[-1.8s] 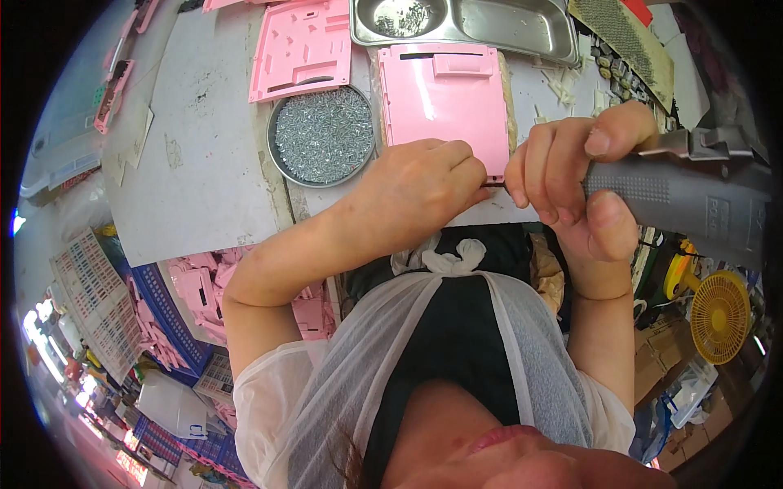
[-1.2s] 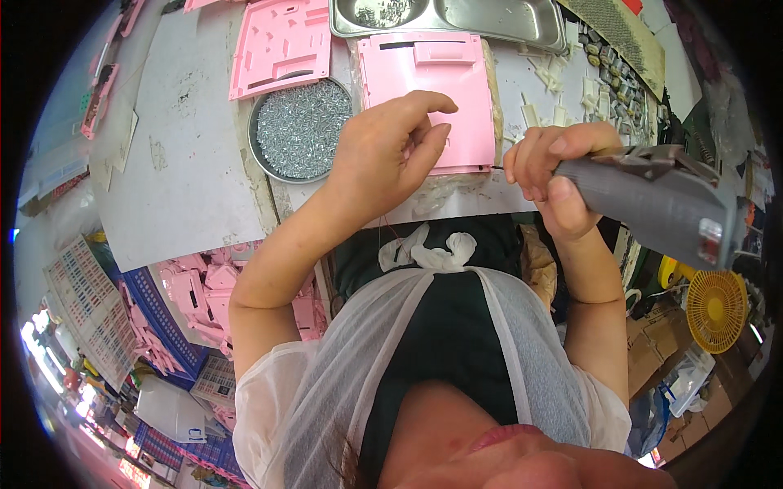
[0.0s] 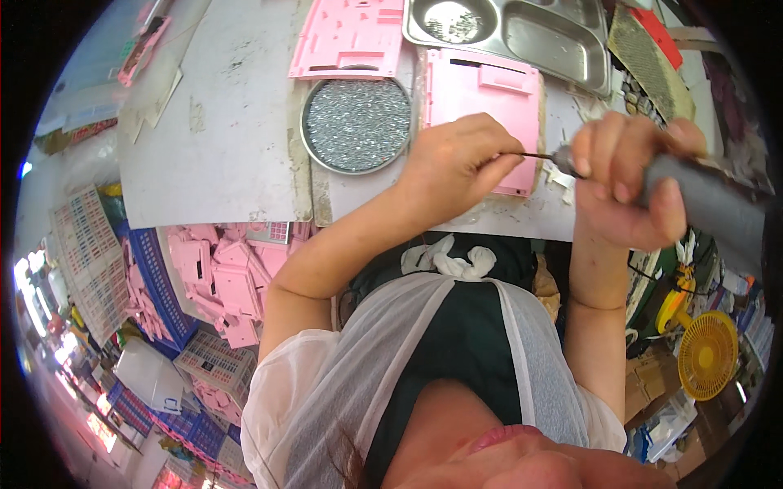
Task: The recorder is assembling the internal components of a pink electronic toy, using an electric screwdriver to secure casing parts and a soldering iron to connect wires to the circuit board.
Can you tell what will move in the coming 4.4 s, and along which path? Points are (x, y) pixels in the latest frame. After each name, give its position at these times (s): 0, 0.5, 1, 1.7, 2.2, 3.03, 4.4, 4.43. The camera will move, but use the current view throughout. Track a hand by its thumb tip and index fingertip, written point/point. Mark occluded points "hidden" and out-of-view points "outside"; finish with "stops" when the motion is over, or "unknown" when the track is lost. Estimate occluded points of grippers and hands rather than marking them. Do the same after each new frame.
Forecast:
gray electric screwdriver: (685, 196) (675, 180) (681, 163) (691, 182) (650, 55) (610, 82) (597, 112) (601, 113)
left hand: (508, 154)/(518, 150) (391, 141)/(370, 123) (356, 114)/(348, 117) (511, 156)/(516, 151) (373, 134)/(368, 124) (438, 146)/(433, 137) (441, 157)/(435, 153) (442, 157)/(435, 152)
right hand: (672, 209)/(680, 120) (665, 193)/(668, 115) (627, 144)/(633, 95) (662, 195)/(656, 122) (588, 44)/(591, 23) (565, 103)/(524, 14) (526, 140)/(506, 70) (530, 143)/(509, 70)

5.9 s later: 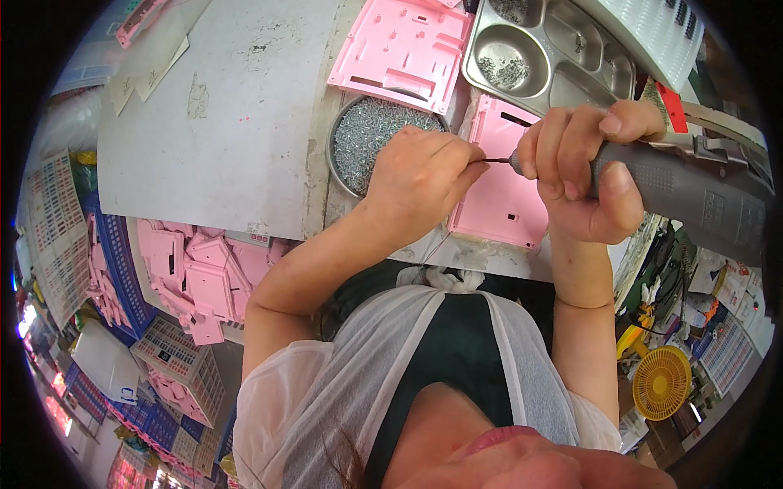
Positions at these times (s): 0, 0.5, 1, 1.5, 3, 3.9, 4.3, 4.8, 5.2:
gray electric screwdriver: (667, 186) (614, 141) (638, 187) (627, 323) (698, 294) (753, 177) stops
closed pink toy casing: (504, 174) (504, 174) (504, 174) (504, 174) (170, 271) hidden hidden hidden hidden
open pink toy casing with circuit board: (141, 20) (141, 20) (141, 20) (141, 20) (141, 20) (166, 23) (511, 195) (504, 173) (507, 177)
left hand: (475, 170)/(476, 158) (418, 155)/(415, 142) (416, 147)/(403, 147) (463, 216)/(463, 207) (171, 294)/(175, 309) outside/(156, 4) (481, 277)/(494, 270) (459, 235)/(471, 227) (465, 236)/(468, 228)
right hand: (615, 179)/(607, 111) (510, 137)/(521, 105) (561, 166)/(559, 109) (577, 286)/(587, 215) (679, 300)/(692, 239) (636, 235)/(654, 178) (551, 182)/(513, 174) (537, 185)/(550, 191) (528, 180)/(540, 176)

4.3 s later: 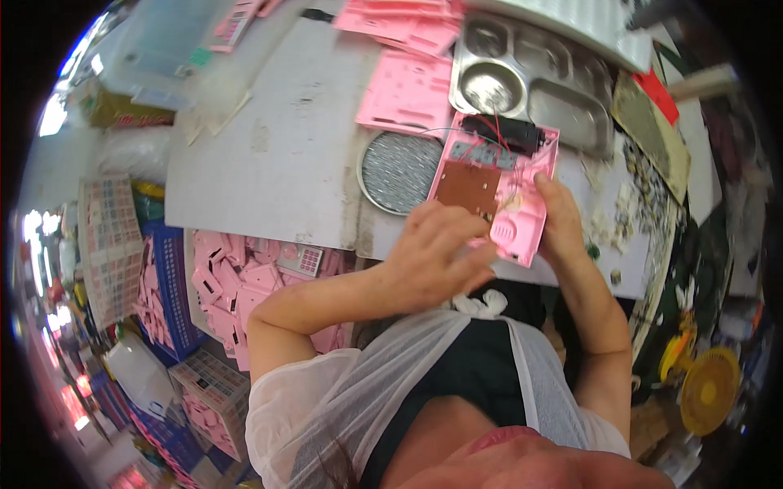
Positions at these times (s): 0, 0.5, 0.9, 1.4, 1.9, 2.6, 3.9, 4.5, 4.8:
white ridged tray of speakers: (575, 22) hidden hidden hidden hidden hidden outside outside outside
left hand: (483, 263)/(486, 247) (471, 242)/(478, 232) (475, 241)/(475, 232) (514, 221)/(512, 192) (520, 230)/(527, 205) (453, 232)/(448, 234) (461, 247)/(466, 236) (456, 244)/(460, 232) (454, 247)/(457, 235)
right hand: (532, 173)/(504, 177) (536, 191)/(551, 196) (523, 184)/(533, 180) (536, 214)/(542, 208) (532, 224)/(534, 215) (497, 257)/(492, 231) outside (642, 32)/(635, 23) outside

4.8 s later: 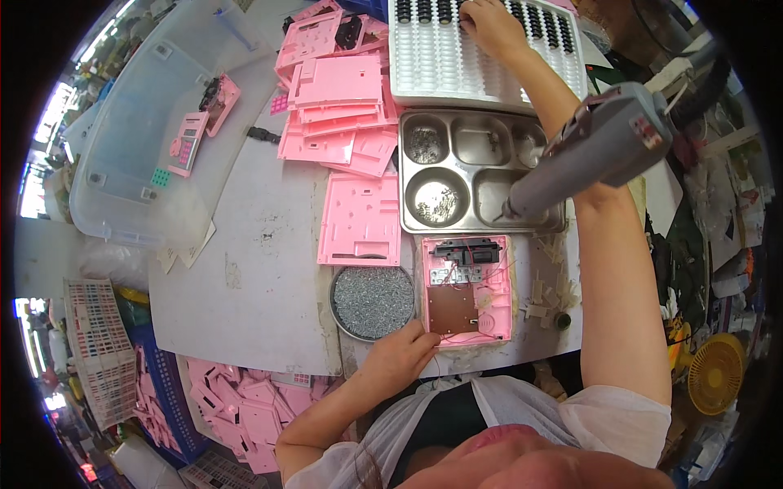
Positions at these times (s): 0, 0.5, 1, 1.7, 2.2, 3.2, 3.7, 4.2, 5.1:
small round black speaker: hidden (647, 77) (497, 323) stops
white plastic latch: hidden hidden hidden hidden hidden (604, 271) (618, 277) (568, 306) (566, 304)
left hand: (442, 351)/(443, 341) (441, 345)/(444, 334) (440, 345)/(444, 336) (437, 345)/(443, 336) (472, 257)/(471, 247) (469, 193)/(470, 174) (510, 186)/(510, 176) (523, 271)/(526, 263) (496, 302)/(485, 301)
right hand: (485, 18)/(491, 15) (669, 84)/(664, 74) (504, 325)/(509, 318) (511, 330)/(518, 318) (578, 276)/(584, 266) (605, 277)/(605, 267) (619, 280)/(620, 274) (568, 319)/(574, 294) (567, 314)/(565, 295)

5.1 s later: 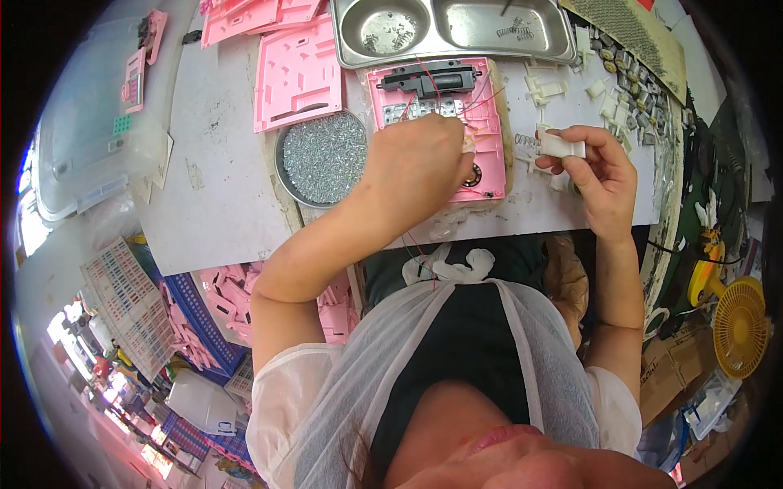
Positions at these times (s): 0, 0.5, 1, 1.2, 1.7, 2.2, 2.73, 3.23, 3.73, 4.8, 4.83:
white plastic latch: (560, 147) (513, 140) (480, 146) stops
small metal coil spring: (526, 141) (481, 137) (456, 147) hidden hidden hidden hidden hidden hidden hidden hidden
small silver motor: hidden hidden hidden hidden (638, 136) (585, 133) (596, 148) (635, 145) (599, 177) (510, 199) (511, 198)
left hand: (462, 148)/(448, 149) (450, 167)/(452, 159) (443, 174)/(447, 163) (445, 174)/(451, 161) (450, 174)/(459, 162) (510, 158)/(502, 132) (577, 161)/(599, 152) (579, 19)/(579, 12) (592, 60)/(587, 53) (483, 215)/(480, 181) (484, 215)/(480, 181)
right hand: (565, 161)/(558, 136) (522, 152)/(523, 129) (497, 156)/(493, 133) (487, 157)/(485, 135) (619, 132)/(622, 122) (592, 147)/(591, 125) (591, 163)/(579, 123) (628, 159)/(628, 124) (602, 196)/(601, 163) (509, 221)/(503, 175) (508, 220)/(502, 175)

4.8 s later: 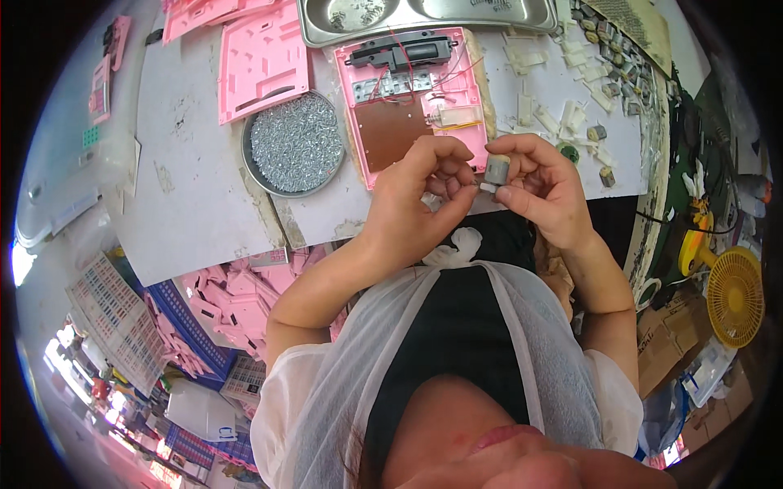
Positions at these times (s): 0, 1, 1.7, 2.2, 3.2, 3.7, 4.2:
small silver motor: (497, 171) (493, 194) (472, 165) (523, 161) (457, 81) (442, 91) hidden
left hand: (468, 191)/(464, 154) (451, 190)/(448, 180) (438, 175)/(437, 161) (435, 95)/(422, 86) (401, 97)/(392, 87) (411, 76)/(407, 66) (419, 97)/(416, 81)
right hand: (495, 194)/(486, 147) (476, 204)/(481, 177) (486, 186)/(486, 165) (520, 173)/(534, 155) (466, 87)/(466, 66) (430, 99)/(430, 74) (447, 92)/(449, 83)

